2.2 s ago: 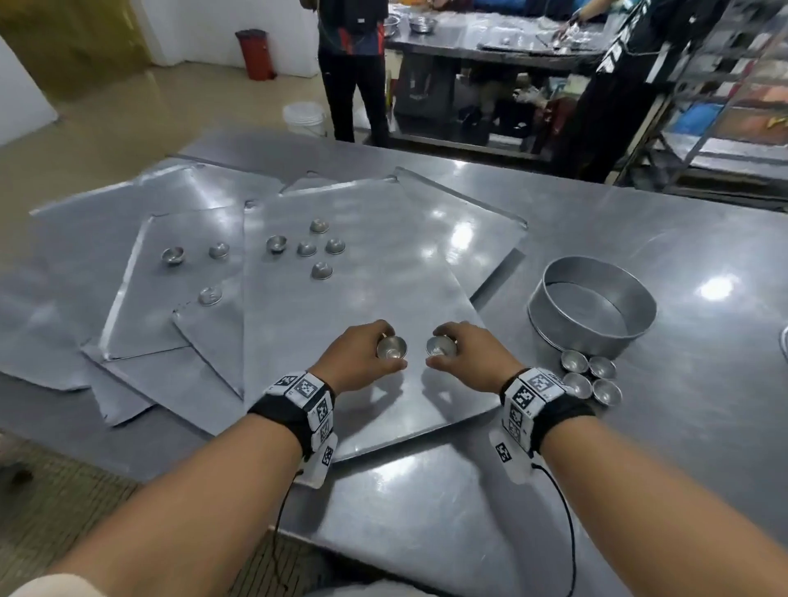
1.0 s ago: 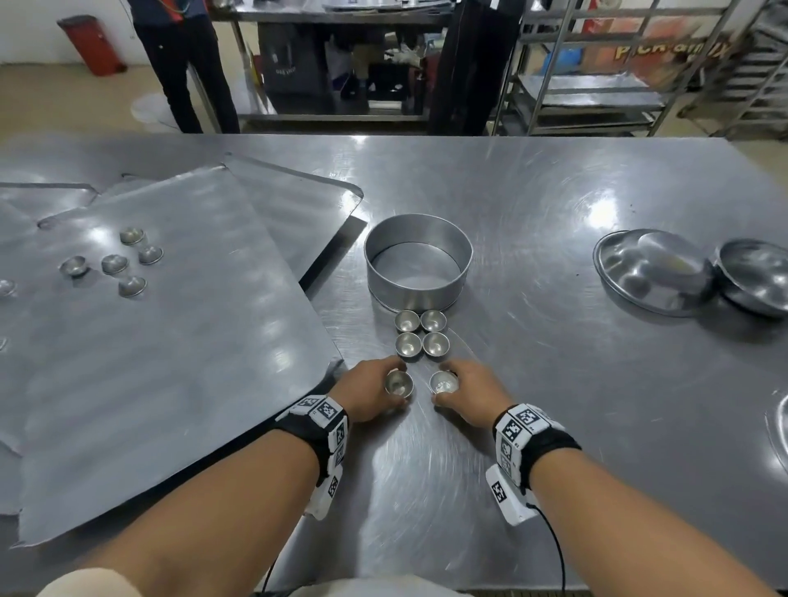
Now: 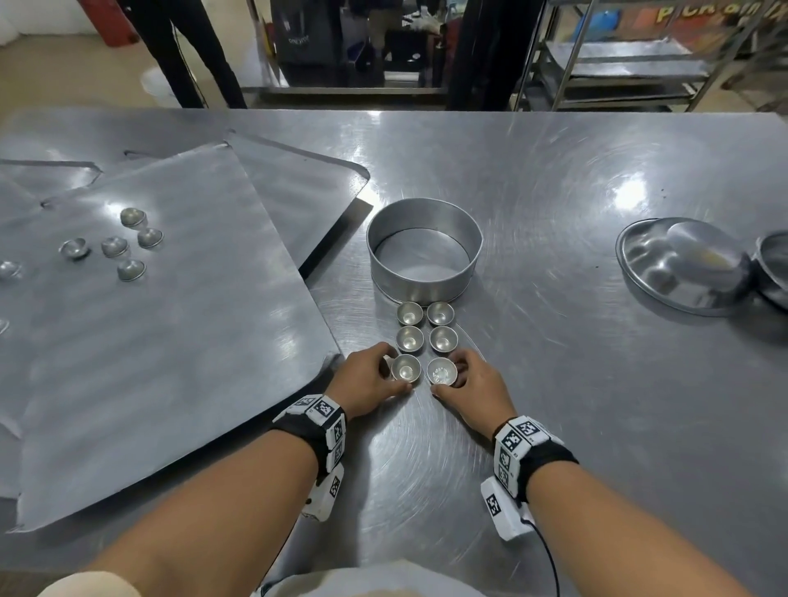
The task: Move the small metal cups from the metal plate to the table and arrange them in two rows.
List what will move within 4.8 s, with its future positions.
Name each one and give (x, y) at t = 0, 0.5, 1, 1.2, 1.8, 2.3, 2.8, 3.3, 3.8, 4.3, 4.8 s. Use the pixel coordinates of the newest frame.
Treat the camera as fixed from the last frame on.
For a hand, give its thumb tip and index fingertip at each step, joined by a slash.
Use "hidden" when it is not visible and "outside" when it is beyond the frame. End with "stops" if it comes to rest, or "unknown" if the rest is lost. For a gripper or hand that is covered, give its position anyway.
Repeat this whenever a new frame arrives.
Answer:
small metal cup: outside outside outside outside outside outside outside outside (6, 326) (10, 321) (25, 343)
small metal cup: (130, 270) (130, 270) (130, 270) (130, 270) (130, 270) (130, 270) (130, 270) (128, 271) (145, 274) (147, 278) (142, 301)
left hand: (412, 384)/(398, 358) (412, 382)/(398, 357) (414, 382)/(400, 356) (414, 381)/(401, 357) (405, 360)/(388, 338) (215, 350)/(208, 330) (29, 332)/(19, 326) outside outside (8, 324)/outside (29, 348)/(10, 329)
right hand: (431, 389)/(447, 364) (432, 386)/(449, 349) (432, 385)/(448, 361) (432, 385)/(445, 361) (432, 339)/(445, 333) (237, 312)/(258, 297) (112, 287)/(138, 276) (95, 274)/(113, 253) (124, 275)/(129, 265) (120, 292)/(125, 281) (107, 314)/(120, 288)

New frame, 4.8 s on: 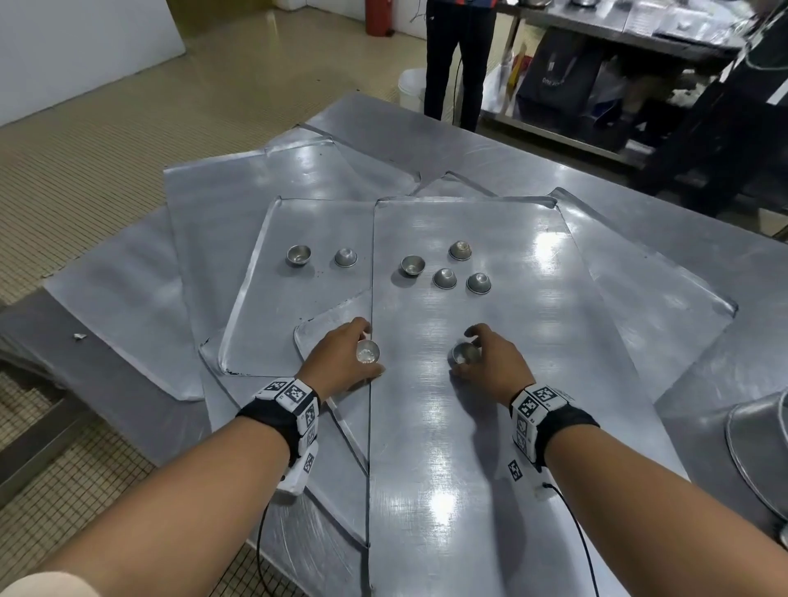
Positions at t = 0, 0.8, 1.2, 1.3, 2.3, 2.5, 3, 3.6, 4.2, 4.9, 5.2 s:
small metal cup: (367, 352) (412, 371) (536, 440) (581, 466) outside outside outside outside outside outside hidden
small metal cup: (468, 353) (514, 393) (638, 469) (681, 500) outside outside outside outside stops
left hand: (383, 368)/(369, 338) (423, 385)/(415, 352) (541, 458)/(532, 417) (586, 487)/(570, 439) outside outside outside outside outside outside (613, 449)/(590, 427)
right hand: (455, 365)/(466, 338) (506, 408)/(515, 386) (627, 491)/(638, 450) (671, 525)/(682, 480) outside outside outside outside outside outside (670, 435)/(670, 427)

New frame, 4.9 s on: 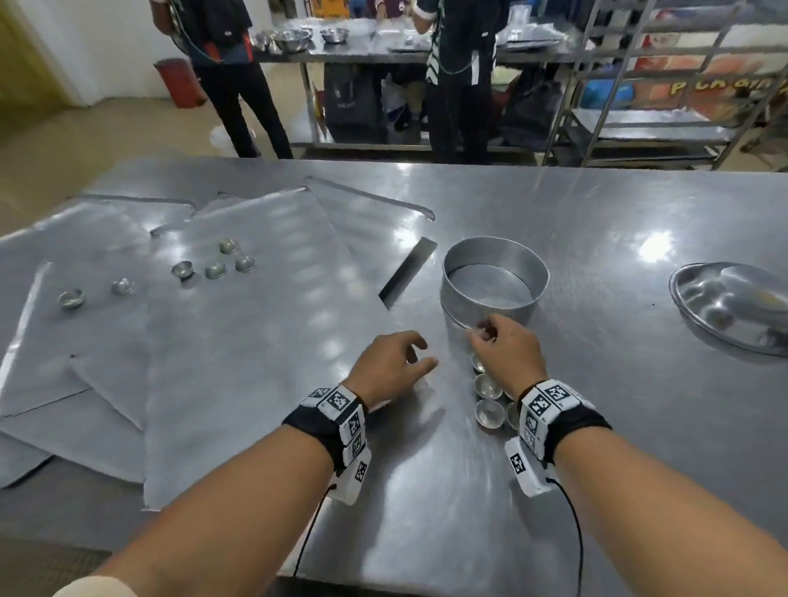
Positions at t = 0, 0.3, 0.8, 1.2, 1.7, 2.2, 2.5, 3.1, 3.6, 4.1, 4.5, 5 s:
small metal cup: (71, 299) (71, 299) (71, 299) (71, 299) (75, 299) (76, 301) (80, 302) (131, 318) (194, 336) (305, 351) (417, 388) (464, 432)
small metal cup: (122, 286) (122, 286) (122, 286) (122, 286) (121, 284) (125, 291) (128, 289) (183, 316) (248, 328) (360, 352) (471, 406) (514, 451)
left hand: (437, 357)/(426, 346) (294, 320)/(290, 317) (138, 299)/(134, 298) (70, 299)/(66, 293) (84, 303)/(64, 287) (86, 305)/(73, 303) (89, 305)/(78, 301) (139, 324)/(131, 314) (200, 343)/(194, 332) (310, 365)/(306, 347) (421, 404)/(417, 384) (471, 451)/(459, 427)
right hand: (468, 330)/(476, 331) (327, 295)/(341, 293) (193, 284)/(208, 281) (133, 278)/(148, 273) (114, 290)/(119, 274) (118, 293)/(126, 282) (120, 295)/(126, 287) (170, 320)/(180, 306) (230, 344)/(242, 328) (337, 373)/(353, 348) (449, 427)/(461, 399) (494, 472)/(505, 441)

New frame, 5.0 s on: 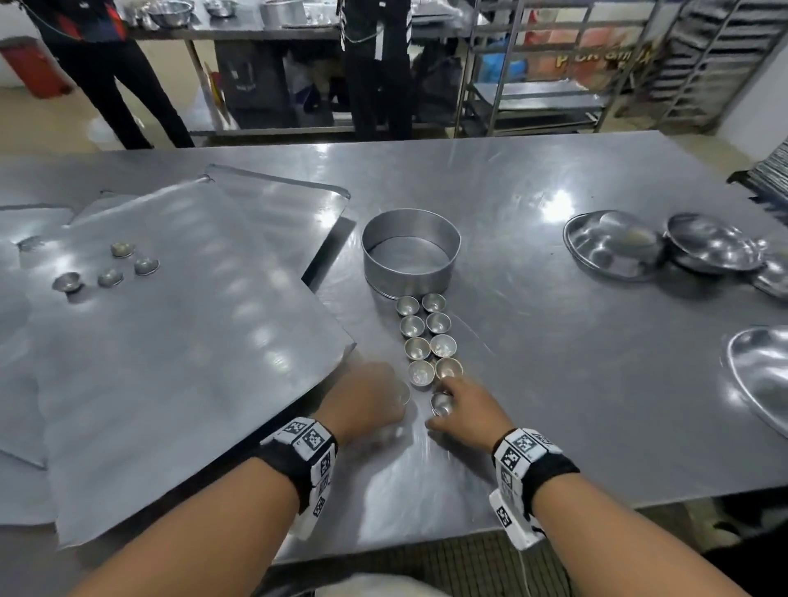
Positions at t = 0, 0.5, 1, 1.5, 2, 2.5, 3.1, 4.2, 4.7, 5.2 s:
small metal cup: (396, 394) (401, 410) (417, 408) (423, 405) (424, 402) (423, 400) hidden hidden hidden hidden
small metal cup: (443, 401) (445, 413) (454, 414) (457, 404) (455, 402) (453, 397) hidden hidden hidden hidden
small metal cup: (68, 283) (68, 283) (68, 283) (68, 283) (68, 283) (68, 283) (68, 283) (73, 282) (70, 297) (82, 333)
small metal cup: (146, 265) (146, 265) (146, 265) (146, 265) (146, 265) (146, 265) (146, 265) (148, 267) (152, 277) (141, 309)
left hand: (404, 409)/(391, 390) (412, 429)/(396, 390) (427, 428)/(408, 396) (428, 417)/(411, 392) (430, 416)/(411, 399) (433, 413)/(410, 392) (242, 314)/(234, 310) (80, 286)/(68, 272) (82, 301)/(70, 290) (94, 337)/(84, 323)
right hand: (428, 423)/(435, 394) (433, 431)/(445, 398) (448, 434)/(461, 395) (452, 420)/(462, 394) (452, 416)/(461, 392) (450, 404)/(463, 383) (260, 284)/(274, 282) (146, 274)/(151, 261) (146, 288)/(150, 273) (146, 325)/(151, 313)

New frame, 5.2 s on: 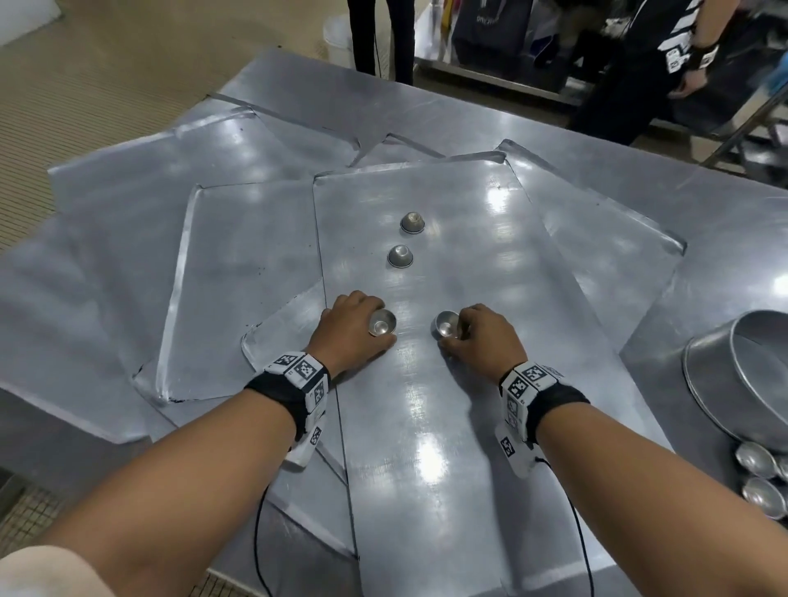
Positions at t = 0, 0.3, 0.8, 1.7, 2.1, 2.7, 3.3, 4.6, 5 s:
small metal cup: (380, 322) (404, 350) (549, 439) outside outside outside outside stops
small metal cup: (448, 325) (468, 359) (636, 472) outside outside outside outside outside hidden
left hand: (396, 337)/(382, 310) (420, 369)/(406, 337) (574, 473)/(549, 434) outside outside outside outside outside/(786, 596) (536, 438)/(515, 407)
right hand: (445, 342)/(462, 338) (456, 372)/(465, 338) (610, 480)/(620, 444) outside outside outside outside outside (610, 429)/(610, 405)

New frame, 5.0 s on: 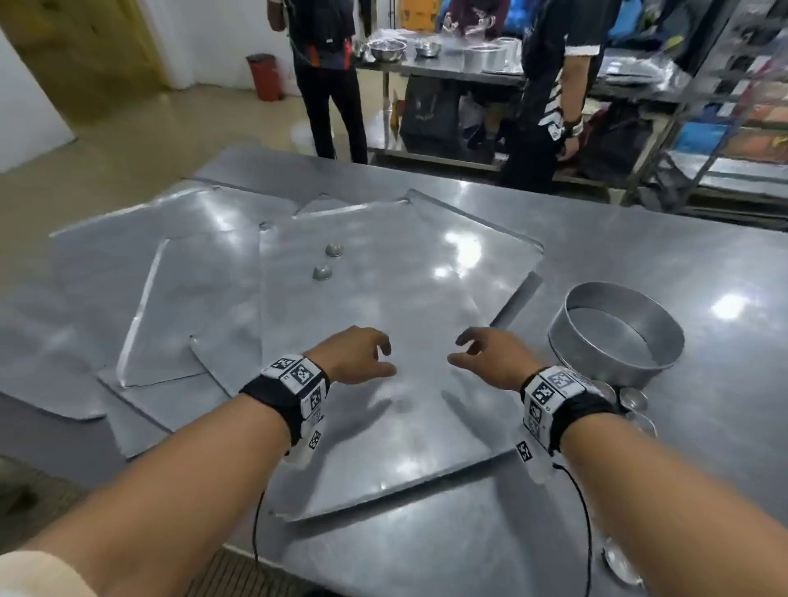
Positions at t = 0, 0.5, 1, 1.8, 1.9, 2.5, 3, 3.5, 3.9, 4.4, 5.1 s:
small metal cup: (321, 272) (321, 272) (323, 272) (336, 295) (341, 305) (361, 358) (359, 373) (364, 377) (454, 382) (584, 493) (596, 592)
small metal cup: (334, 250) (334, 250) (334, 250) (375, 290) (383, 300) (410, 361) (415, 380) (422, 380) (506, 402) (668, 535) outside
left hand: (397, 368)/(389, 354) (312, 279)/(309, 270) (326, 272)/(326, 265) (340, 296)/(334, 293) (346, 306)/(339, 305) (366, 365)/(359, 360) (374, 390)/(360, 381) (377, 389)/(369, 366) (468, 403)/(459, 367) (609, 536)/(588, 486) outside/(606, 573)
right hand: (448, 355)/(458, 345) (354, 277)/(365, 273) (339, 252)/(342, 240) (372, 291)/(375, 286) (378, 301)/(381, 295) (400, 373)/(409, 351) (410, 388)/(423, 387) (410, 388)/(420, 365) (491, 412)/(507, 383) (645, 545)/(665, 521) outside

